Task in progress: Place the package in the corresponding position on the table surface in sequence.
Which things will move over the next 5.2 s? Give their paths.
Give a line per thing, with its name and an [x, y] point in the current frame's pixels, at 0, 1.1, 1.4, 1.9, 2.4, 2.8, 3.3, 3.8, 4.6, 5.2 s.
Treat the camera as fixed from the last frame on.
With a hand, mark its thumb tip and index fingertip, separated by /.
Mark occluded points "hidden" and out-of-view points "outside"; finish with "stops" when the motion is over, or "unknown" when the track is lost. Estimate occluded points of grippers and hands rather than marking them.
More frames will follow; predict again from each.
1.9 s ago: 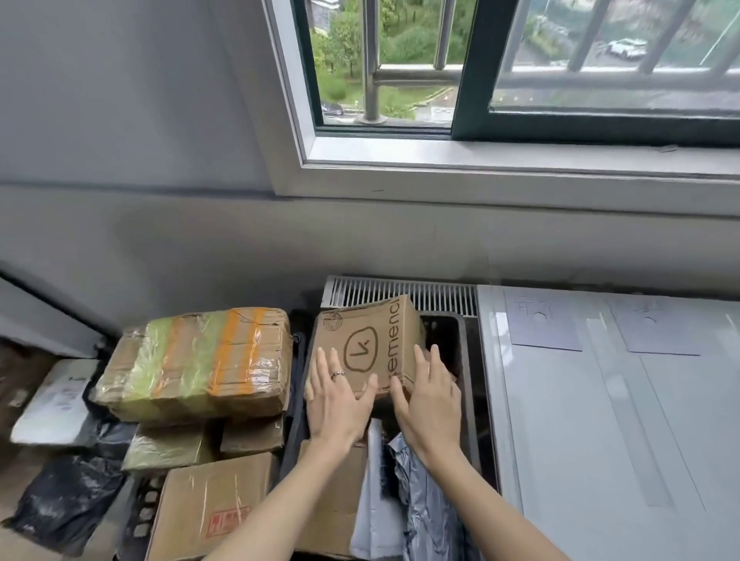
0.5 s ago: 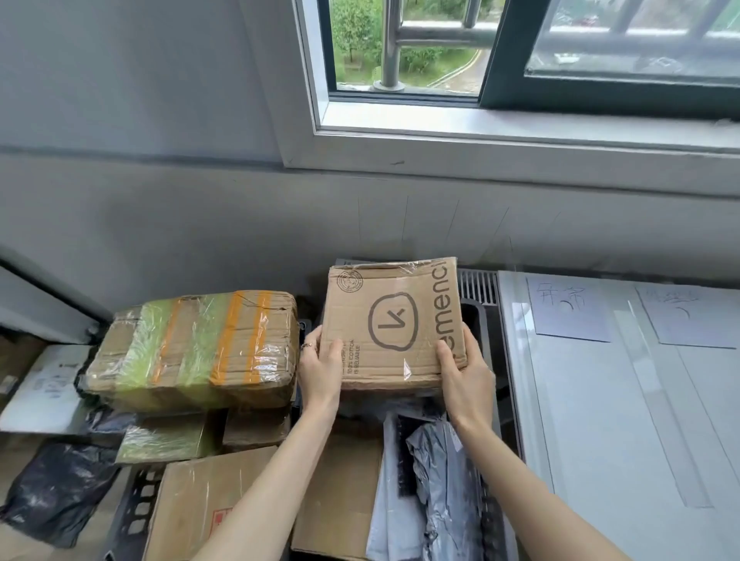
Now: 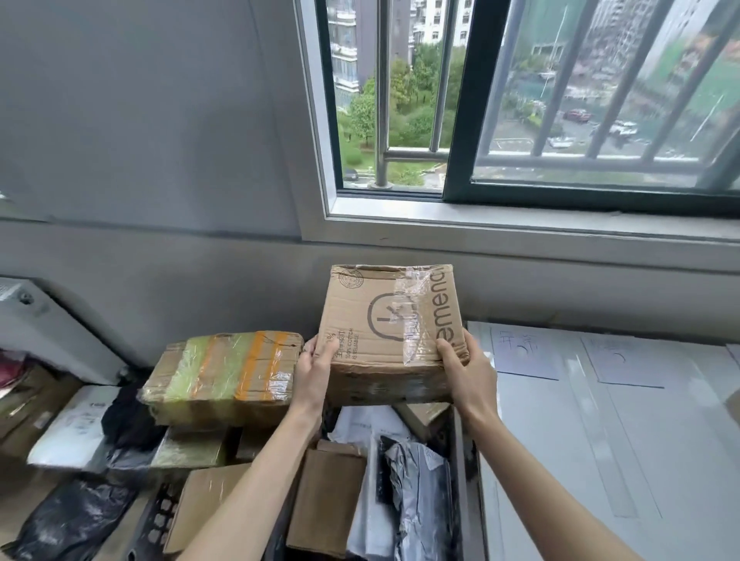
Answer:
brown Kemenci cardboard box: [391, 330] [484, 342] [483, 347] [486, 343] [533, 340] [618, 328] outside outside outside outside
left hand: [338, 341]/[334, 336] [478, 391]/[461, 400] [434, 370]/[428, 386] [413, 341]/[376, 352] [435, 368]/[424, 360] [499, 362]/[513, 359] outside outside outside [721, 377]/[646, 358]
right hand: [441, 340]/[446, 329] [538, 425]/[557, 381] [628, 356]/[626, 341] [578, 353]/[570, 367] [706, 391]/[634, 388] outside/[699, 371] outside outside outside outside

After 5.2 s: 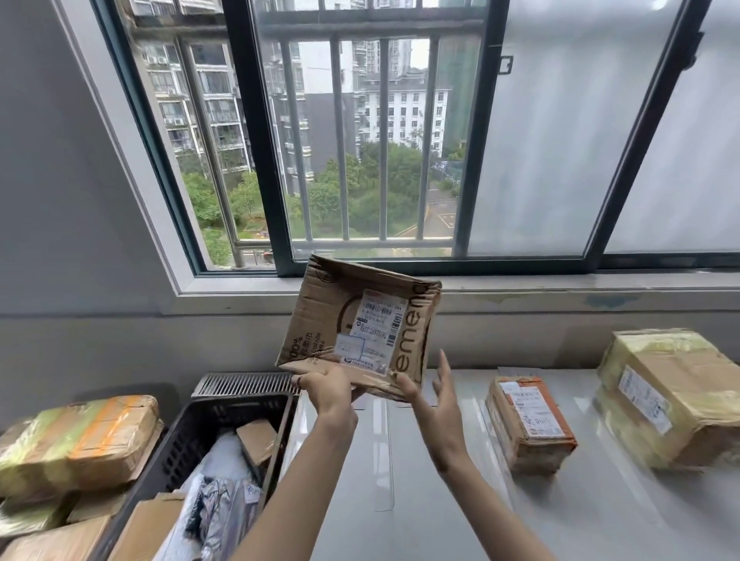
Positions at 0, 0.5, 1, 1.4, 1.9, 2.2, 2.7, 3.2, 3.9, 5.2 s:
brown Kemenci cardboard box: [361, 327] [394, 322] [392, 342] [391, 336] [468, 321] [554, 311] [658, 300] [710, 318] [691, 350] [703, 355]
left hand: [333, 374]/[314, 370] [330, 345]/[289, 341] [340, 365]/[337, 333] [342, 354]/[332, 334] [447, 345]/[435, 320] [568, 339]/[546, 312] [721, 317]/[668, 295] outside outside [739, 336]/outside
right hand: [398, 379]/[433, 346] [445, 356]/[452, 334] [447, 368]/[453, 344] [448, 362]/[454, 340] [559, 341]/[556, 329] [702, 337]/[676, 327] outside outside outside outside

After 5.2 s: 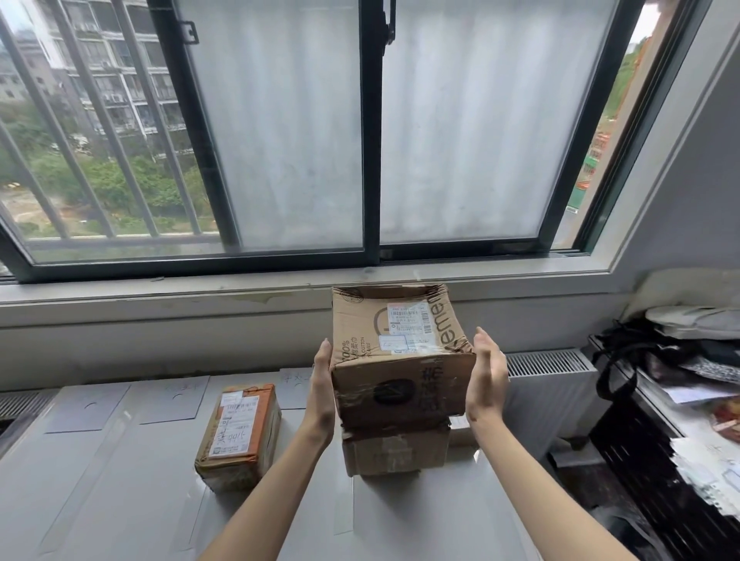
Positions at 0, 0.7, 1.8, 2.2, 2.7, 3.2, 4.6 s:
left hand: [332, 346]/[364, 348] [350, 347]/[313, 308] [46, 385]/[25, 345] outside outside outside outside
right hand: [479, 337]/[474, 326] [408, 331]/[427, 304] [59, 383]/[104, 344] outside/[43, 356] outside outside outside

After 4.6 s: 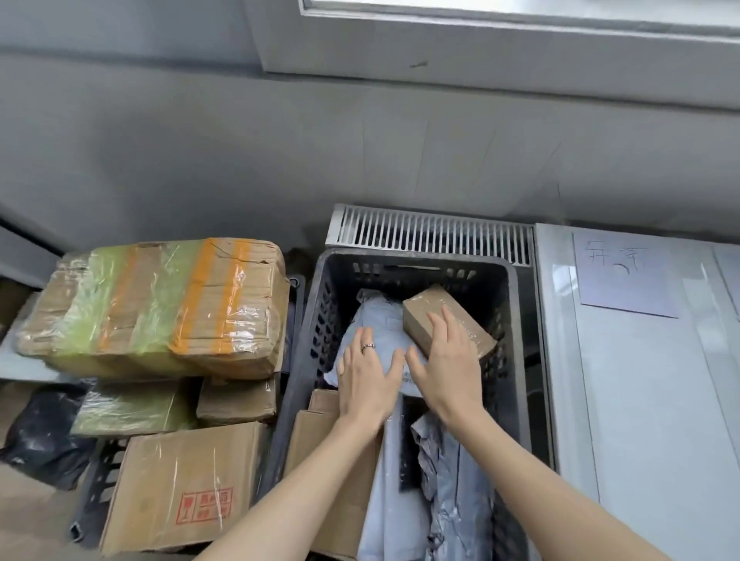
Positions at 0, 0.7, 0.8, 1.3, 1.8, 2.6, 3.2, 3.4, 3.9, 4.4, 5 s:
small narrow cardboard box: [447, 323] [441, 316] [441, 317] [438, 314] [415, 309] [626, 258] outside hidden hidden hidden hidden
left hand: [398, 346]/[367, 324] [419, 316]/[411, 317] [421, 315]/[414, 316] [422, 316]/[410, 305] [387, 281]/[385, 270] [583, 169]/[555, 161] unknown
right hand: [410, 347]/[433, 315] [420, 325]/[453, 300] [420, 323]/[453, 300] [423, 318]/[454, 297] [414, 292]/[441, 266] outside/[660, 199] unknown

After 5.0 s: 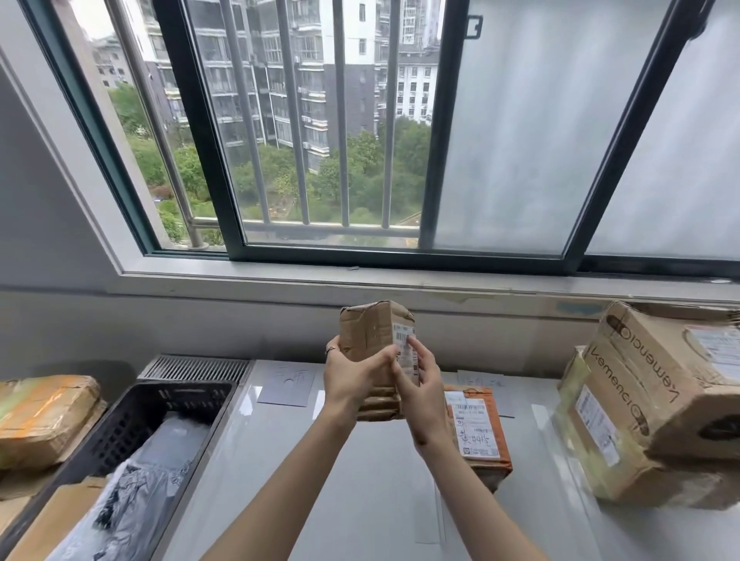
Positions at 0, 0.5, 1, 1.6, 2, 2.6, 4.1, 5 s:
small narrow cardboard box: [377, 353] [372, 339] [380, 340] [381, 401] [359, 412] [264, 414] [254, 432] [257, 433]
left hand: [399, 349]/[360, 336] [351, 325]/[345, 319] [357, 364]/[354, 340] [354, 416]/[365, 390] [337, 413]/[349, 396] [238, 413]/[248, 401] [226, 421]/[228, 416] [146, 398]/[137, 387]
right hand: [384, 358]/[402, 334] [399, 344]/[399, 332] [391, 353]/[394, 342] [389, 408]/[393, 391] [373, 406]/[369, 400] [266, 409]/[272, 400] [253, 425]/[268, 417] [166, 395]/[191, 374]

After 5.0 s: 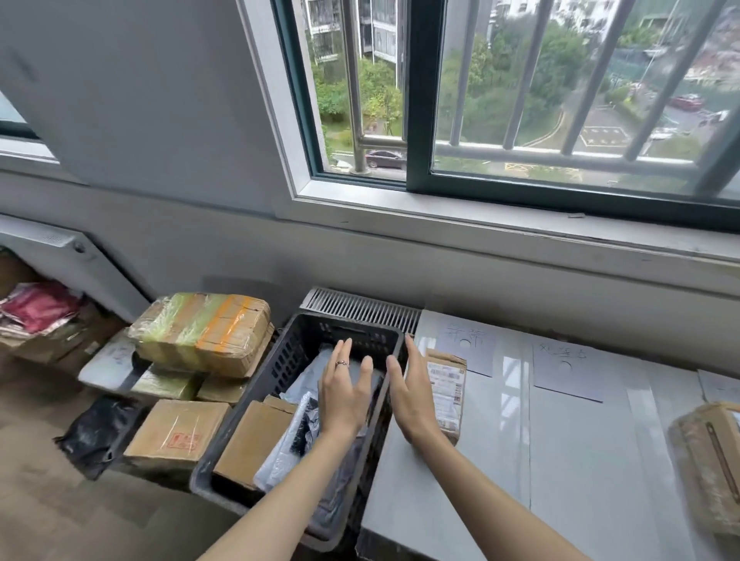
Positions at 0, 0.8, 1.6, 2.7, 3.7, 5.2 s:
gray China Post mailer bag: [316, 375] [316, 375] [316, 375] [333, 372] [299, 306] [523, 354]
left hand: [368, 356]/[348, 337] [275, 357]/[273, 347] [318, 360]/[304, 346] [327, 380]/[310, 353] [286, 299]/[263, 284] [468, 332]/[450, 324]
right hand: [390, 357]/[407, 333] [296, 357]/[319, 345] [330, 370]/[357, 361] [327, 387]/[363, 362] [296, 316]/[335, 286] [583, 379]/[621, 344]

